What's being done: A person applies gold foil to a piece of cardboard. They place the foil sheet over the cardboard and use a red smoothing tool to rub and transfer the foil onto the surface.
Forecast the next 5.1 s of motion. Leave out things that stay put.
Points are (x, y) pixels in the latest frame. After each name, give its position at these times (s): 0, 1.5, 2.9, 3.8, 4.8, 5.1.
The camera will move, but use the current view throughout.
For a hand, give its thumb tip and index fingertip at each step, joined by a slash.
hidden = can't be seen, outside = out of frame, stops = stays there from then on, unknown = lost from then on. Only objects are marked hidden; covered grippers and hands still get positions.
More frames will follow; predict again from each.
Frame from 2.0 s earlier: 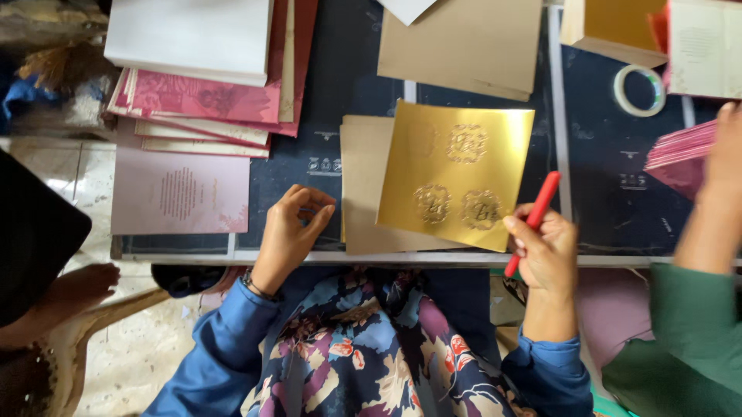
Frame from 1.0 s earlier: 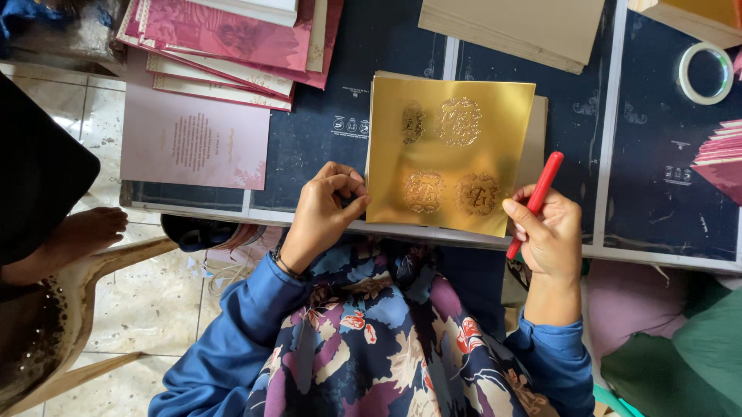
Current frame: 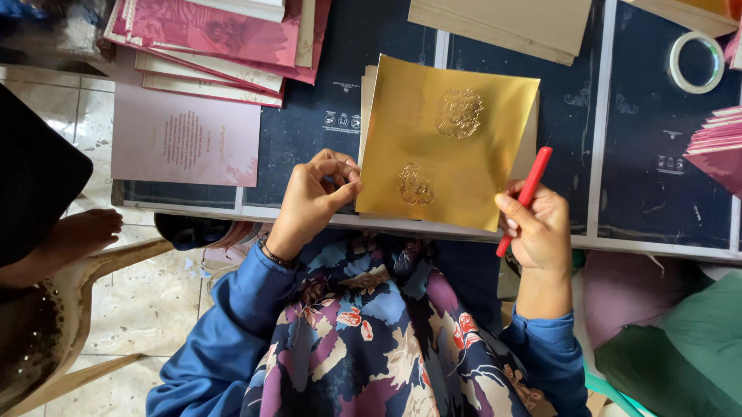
embossed gold foil sheet: (445, 144) (430, 151) (424, 154) (422, 153) (422, 159) (421, 160)
red smoothing tool: (525, 200) (515, 196) (507, 187) (507, 188) (500, 195) (555, 193)
left hand: (362, 188)/(359, 186) (363, 197)/(355, 192) (360, 198)/(352, 194) (355, 197)/(351, 195) (353, 202)/(343, 185) (355, 204)/(353, 164)
right hand: (495, 196)/(503, 194) (484, 192)/(495, 188) (478, 196)/(489, 186) (479, 199)/(491, 191) (475, 202)/(489, 189) (527, 192)/(550, 184)

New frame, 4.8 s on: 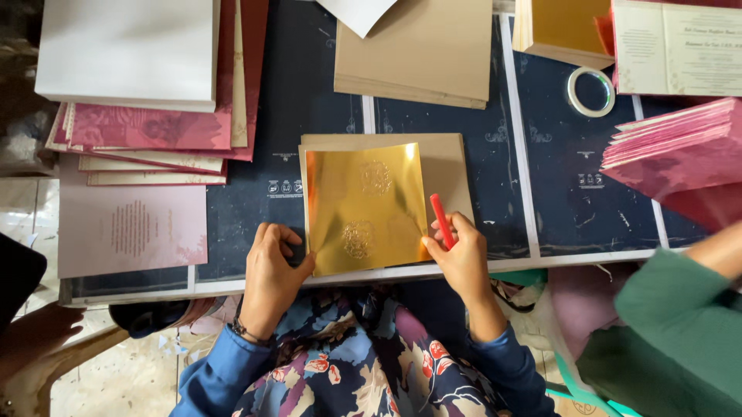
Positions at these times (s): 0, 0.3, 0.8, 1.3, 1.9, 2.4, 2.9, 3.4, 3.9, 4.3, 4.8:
red smoothing tool: (445, 231) (495, 221) (496, 222) (493, 230) (496, 235) (494, 235) (484, 234) (492, 232) (491, 234) (491, 233) (490, 225)
left hand: (309, 259)/(296, 244) (311, 261)/(303, 223) (310, 261)/(306, 223) (307, 261)/(306, 224) (313, 250)/(298, 221) (311, 229)/(293, 209) (312, 229)/(304, 209) (309, 227)/(299, 206) (307, 232)/(299, 211) stops
right hand: (424, 240)/(435, 227) (471, 223)/(490, 213) (470, 225)/(477, 224) (474, 223)/(478, 212) (475, 227)/(484, 215) (474, 227)/(483, 215) (487, 118)/(475, 78) (471, 223)/(480, 213) (467, 226)/(478, 216) stops

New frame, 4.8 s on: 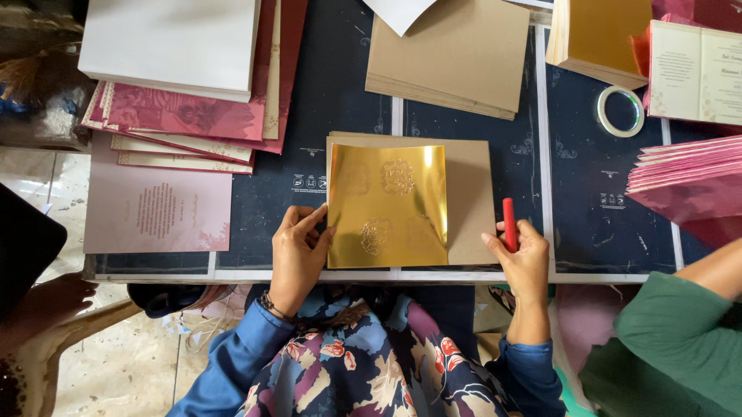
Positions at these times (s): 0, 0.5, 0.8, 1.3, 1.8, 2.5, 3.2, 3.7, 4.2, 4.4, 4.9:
red smoothing tool: (510, 235) (510, 235) (511, 234) (512, 234) (515, 231) (471, 222) (463, 221) (466, 221) (468, 219) (468, 221) (479, 224)
left hand: (330, 230)/(323, 206) (331, 230)/(323, 206) (331, 230)/(323, 206) (331, 231)/(322, 205) (331, 230)/(325, 207) (335, 251)/(333, 199) (337, 266)/(329, 213) (331, 259)/(330, 213) (335, 258)/(334, 213) (336, 260)/(335, 215) (343, 219)/(339, 177)
right hand: (485, 235)/(499, 227) (486, 234)/(497, 229) (485, 236)/(497, 229) (486, 237)/(498, 229) (492, 234)/(499, 229) (442, 239)/(458, 227) (435, 247)/(452, 228) (434, 247)/(453, 228) (438, 246)/(459, 229) (440, 248)/(462, 232) (450, 238)/(467, 234)

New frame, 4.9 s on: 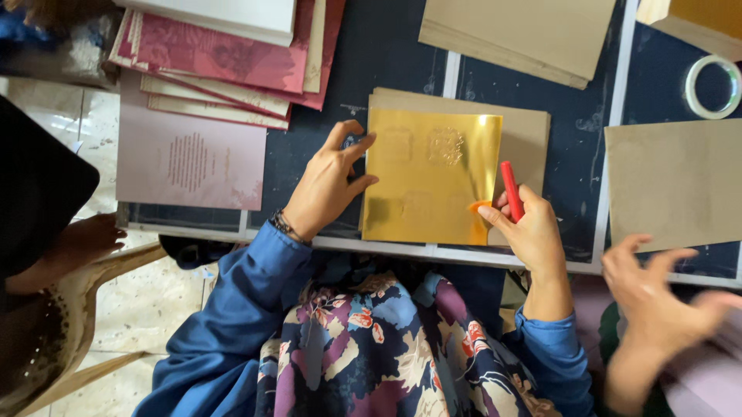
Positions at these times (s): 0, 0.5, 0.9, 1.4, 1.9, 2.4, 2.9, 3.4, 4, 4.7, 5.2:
red smoothing tool: (514, 198) (504, 177) (506, 175) (504, 172) (505, 172) (502, 172) (504, 171) (405, 201) (387, 209) (410, 160) (373, 189)
left hand: (374, 182)/(374, 137) (367, 123)/(364, 107) (366, 110)/(357, 112) (357, 108)/(355, 113) (366, 110)/(360, 109) (363, 109)/(360, 110) (343, 124)/(352, 110) (367, 226)/(361, 229) (361, 223)/(356, 230) (362, 223)/(358, 229) (356, 181)/(353, 176)
right hand: (481, 210)/(499, 207) (477, 184)/(486, 185) (477, 184)/(486, 184) (475, 182)/(484, 185) (478, 182)/(486, 186) (474, 183)/(483, 186) (477, 186)/(498, 173) (399, 205)/(397, 193) (372, 209)/(352, 196) (405, 169)/(412, 136) (371, 204)/(361, 175)

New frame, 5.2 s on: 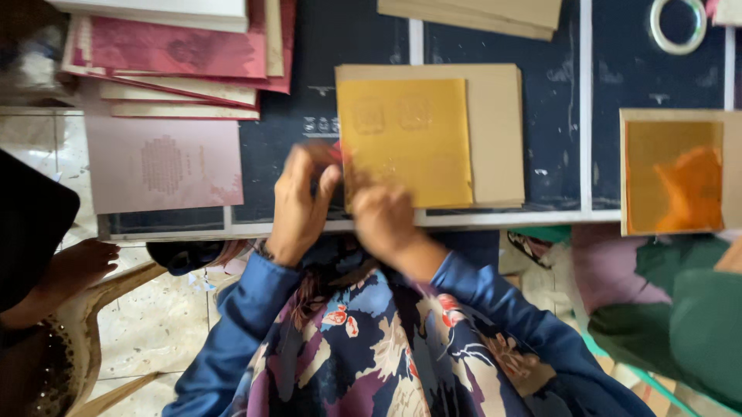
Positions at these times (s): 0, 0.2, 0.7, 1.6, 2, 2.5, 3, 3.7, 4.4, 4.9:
red smoothing tool: (359, 174) (412, 194) (471, 194) (473, 121) (385, 120) (344, 155) (397, 206) (455, 187) (481, 124) (458, 104)
left hand: (338, 165)/(334, 161) (379, 163)/(355, 115) (373, 163)/(351, 110) (374, 163)/(353, 110) (356, 165)/(343, 119) (315, 173)/(311, 111) (371, 237)/(335, 144) (372, 215)/(354, 144) (372, 215)/(359, 152) (368, 212)/(353, 152)
right hand: (360, 189)/(345, 161) (410, 208)/(411, 175) (474, 200)/(467, 177) (473, 124)/(462, 109) (370, 134)/(372, 107) (352, 160)/(334, 141) (383, 207)/(363, 199) (457, 198)/(447, 171) (480, 129)/(473, 116) (453, 100)/(455, 88)

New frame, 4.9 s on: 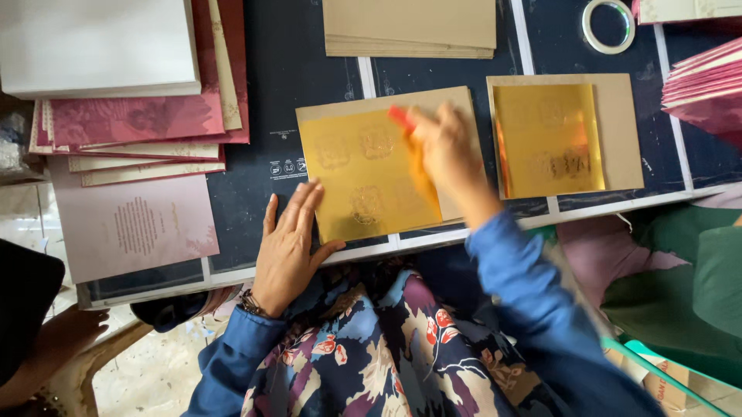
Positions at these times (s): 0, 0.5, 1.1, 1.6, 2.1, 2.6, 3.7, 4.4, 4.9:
red smoothing tool: (417, 130) (505, 9) outside (608, 21) (506, 193) (497, 177) (495, 178) (492, 187) (485, 191)
brown cardboard sheet: (409, 21) (409, 21) outside outside (389, 161) (391, 165) stops
left hand: (344, 243)/(321, 189) (348, 247)/(316, 186) (349, 244)/(315, 186) (348, 245)/(315, 187) (339, 234)/(296, 176) (345, 247)/(318, 190) (313, 225)/(296, 192) outside outside
right hand: (413, 127)/(413, 116) (464, 30)/(508, 22) (470, 35)/(500, 14) (579, 6)/(601, 4) (479, 184)/(488, 183) (477, 185)/(490, 190) (480, 180)/(483, 181) (471, 188)/(476, 195) (469, 192)/(475, 197)

